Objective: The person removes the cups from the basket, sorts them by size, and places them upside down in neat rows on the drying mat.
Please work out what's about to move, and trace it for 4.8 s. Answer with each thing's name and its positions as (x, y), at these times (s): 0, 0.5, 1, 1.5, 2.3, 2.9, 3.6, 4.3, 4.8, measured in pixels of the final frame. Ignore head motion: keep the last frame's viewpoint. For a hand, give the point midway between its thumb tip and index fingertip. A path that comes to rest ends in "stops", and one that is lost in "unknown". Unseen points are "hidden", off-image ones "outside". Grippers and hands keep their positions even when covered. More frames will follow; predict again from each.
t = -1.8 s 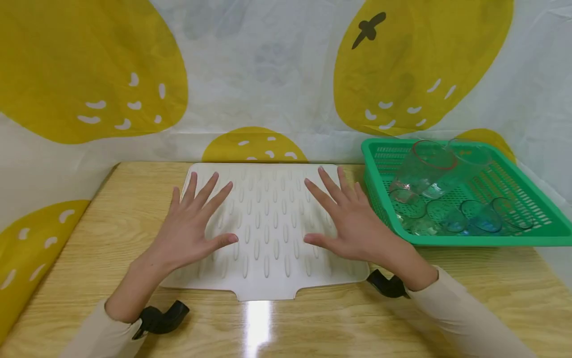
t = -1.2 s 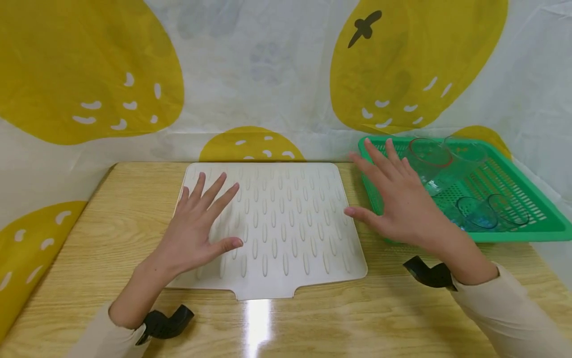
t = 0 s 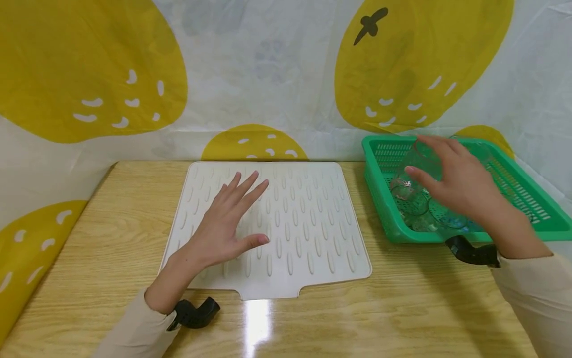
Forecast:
tall pink transparent cup: (418, 168) (418, 168) (418, 168) (421, 167) (426, 152) (428, 140) (413, 152) (387, 170) (373, 173)
right hand: (421, 154) (423, 167) (425, 165) (422, 165) (439, 144) (454, 128) (442, 144) (421, 160) (406, 170)

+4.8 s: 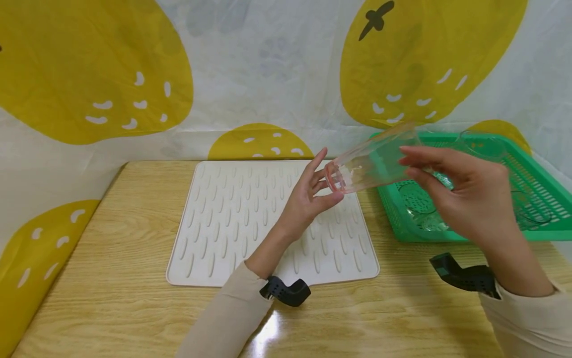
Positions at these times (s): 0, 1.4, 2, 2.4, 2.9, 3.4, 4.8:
tall pink transparent cup: (374, 162) (347, 183) (325, 195) (318, 202) (315, 207) (316, 195) (300, 165)
left hand: (339, 169) (318, 182) (304, 190) (304, 195) (307, 200) (282, 196) (189, 242)
right hand: (414, 166) (392, 191) (347, 213) (330, 216) (325, 216) (330, 199) (311, 169)

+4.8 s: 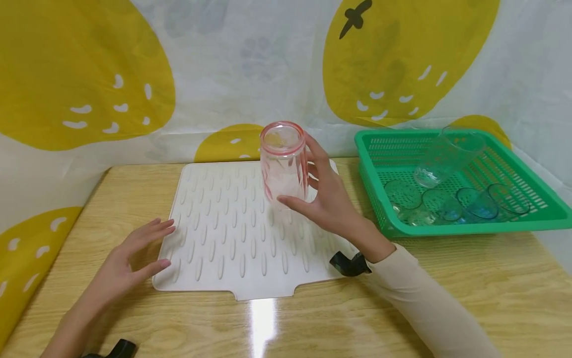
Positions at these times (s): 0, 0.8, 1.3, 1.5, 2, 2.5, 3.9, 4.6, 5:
tall pink transparent cup: (284, 165) (250, 150) (226, 149) (218, 148) (210, 149) (202, 158) (193, 163) stops
left hand: (175, 246) (170, 269) unknown
right hand: (295, 169) (260, 153) (235, 152) (227, 151) (218, 151) (210, 156) (202, 163) (202, 166) (205, 168)

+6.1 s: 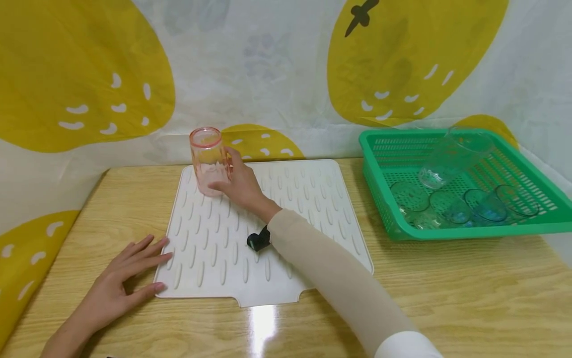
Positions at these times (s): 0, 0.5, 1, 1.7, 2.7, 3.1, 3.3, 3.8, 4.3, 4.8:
right hand: (221, 165) (222, 164) (230, 150) (271, 153) (375, 143) (408, 134) (424, 132) (448, 134) (453, 143) (452, 148)

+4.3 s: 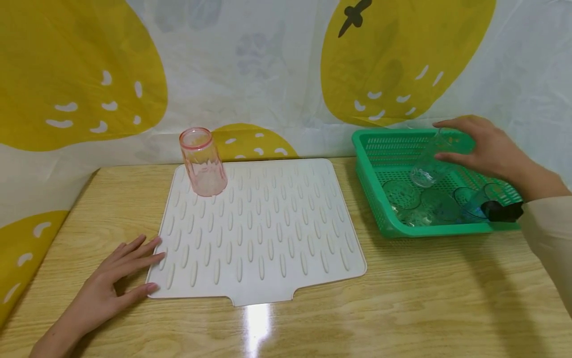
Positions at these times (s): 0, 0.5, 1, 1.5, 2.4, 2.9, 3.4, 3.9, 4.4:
tall clear cup: (442, 157) (443, 158) (445, 161) (447, 154) (460, 140) hidden (395, 168) (327, 193) (296, 210)
right hand: (443, 142) (442, 147) (443, 153) (452, 143) (451, 125) (443, 128) (391, 158) (344, 192) (325, 214)

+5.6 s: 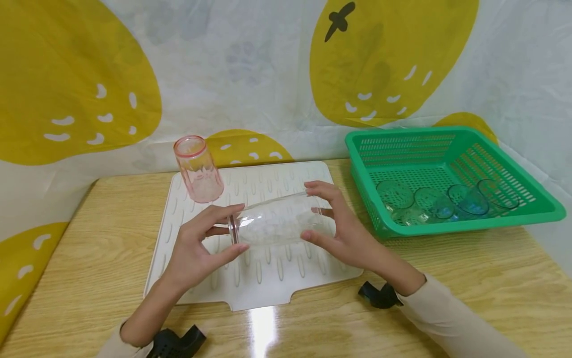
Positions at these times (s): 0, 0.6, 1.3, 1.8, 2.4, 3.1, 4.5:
tall clear cup: (276, 221) (273, 225) (271, 232) (274, 206) (295, 173) (294, 158) (282, 158)
left hand: (248, 229) (249, 229) (252, 231) (229, 216) (203, 235) (175, 248) (172, 261)
right hand: (310, 213) (284, 244) (277, 248) (287, 213) (307, 177) (307, 156) (291, 151)

